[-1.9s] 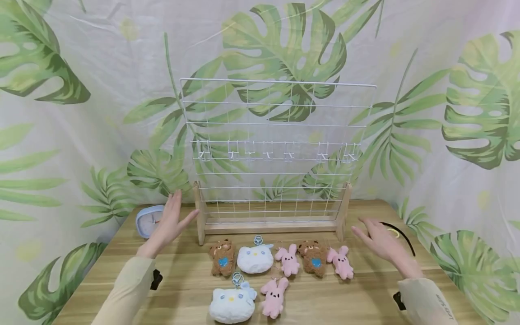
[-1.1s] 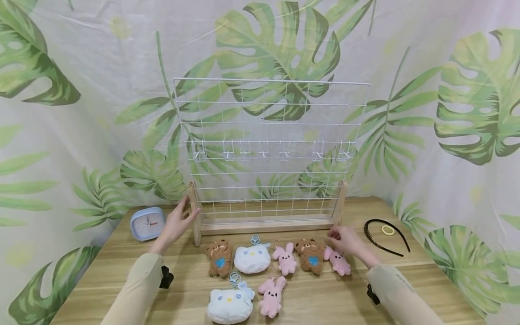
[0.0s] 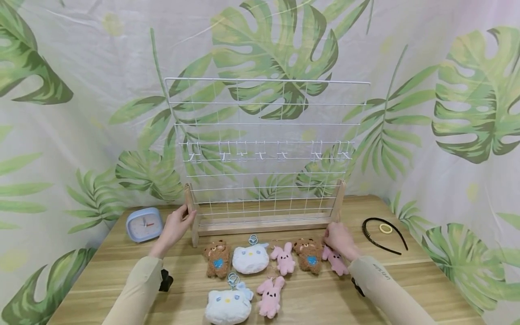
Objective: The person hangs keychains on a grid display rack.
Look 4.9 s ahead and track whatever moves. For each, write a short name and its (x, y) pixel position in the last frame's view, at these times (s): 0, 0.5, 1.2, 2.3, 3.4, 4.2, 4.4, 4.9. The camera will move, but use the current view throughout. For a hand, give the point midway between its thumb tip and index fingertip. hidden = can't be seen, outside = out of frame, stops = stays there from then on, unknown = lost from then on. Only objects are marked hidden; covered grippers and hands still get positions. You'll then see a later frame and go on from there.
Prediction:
pink bunny plush keychain: (336, 262) (336, 262) (340, 262) (336, 218) (342, 186) (333, 186) stops
right hand: (314, 239) (316, 239) (329, 229) (339, 186) (341, 154) (342, 164) (339, 178) (306, 221)

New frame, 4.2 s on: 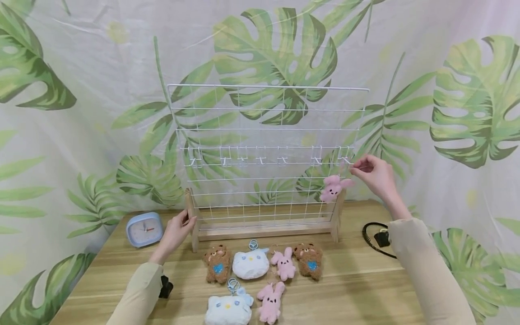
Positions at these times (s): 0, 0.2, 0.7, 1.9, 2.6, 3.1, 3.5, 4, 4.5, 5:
brown bear plush keychain: (309, 260) (309, 260) (309, 260) (309, 260) (311, 260) (313, 248) (311, 225) (318, 198) (319, 192) (316, 189)
right hand: (342, 168) (339, 183) (306, 226) (298, 239) (301, 229) (307, 219) (308, 204) (315, 174) (316, 161) (313, 160)

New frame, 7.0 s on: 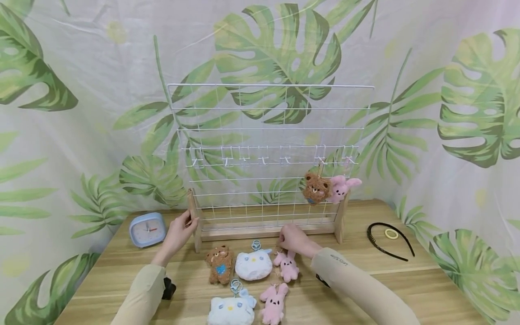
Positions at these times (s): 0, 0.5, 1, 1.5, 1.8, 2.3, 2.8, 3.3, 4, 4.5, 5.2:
pink bunny plush keychain: (288, 265) (288, 265) (291, 267) (288, 241) (289, 221) (286, 191) stops
right hand: (272, 243) (273, 242) (278, 235) (283, 218) (285, 190) (281, 160) (283, 161) (273, 207) (251, 239) (249, 242) (253, 243)

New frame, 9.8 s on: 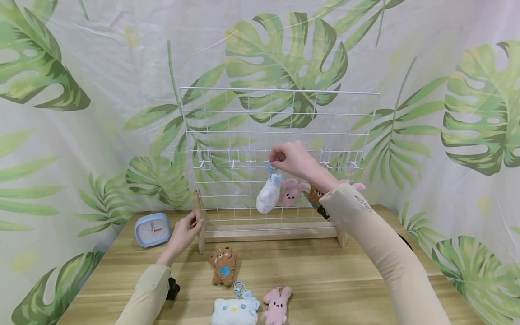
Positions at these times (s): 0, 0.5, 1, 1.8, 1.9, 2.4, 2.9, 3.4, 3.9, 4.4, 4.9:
brown bear plush keychain: (223, 266) (223, 266) (223, 266) (223, 266) (223, 266) (225, 268) (225, 269) (225, 266) (228, 247) (236, 222) (246, 195)
right hand: (262, 163) (264, 163) (246, 209) (216, 244) (216, 244) (214, 246) (215, 249) (214, 243) (216, 228) (224, 197) (237, 163)

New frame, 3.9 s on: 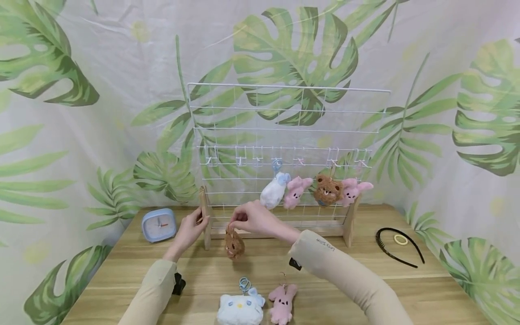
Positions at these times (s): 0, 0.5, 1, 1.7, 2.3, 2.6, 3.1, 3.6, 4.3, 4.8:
brown bear plush keychain: (234, 244) (242, 219) (252, 193) stops
right hand: (223, 225) (230, 194) (245, 161) (250, 159) (255, 172) (259, 209) (275, 264) (275, 273) (277, 274) (278, 264)

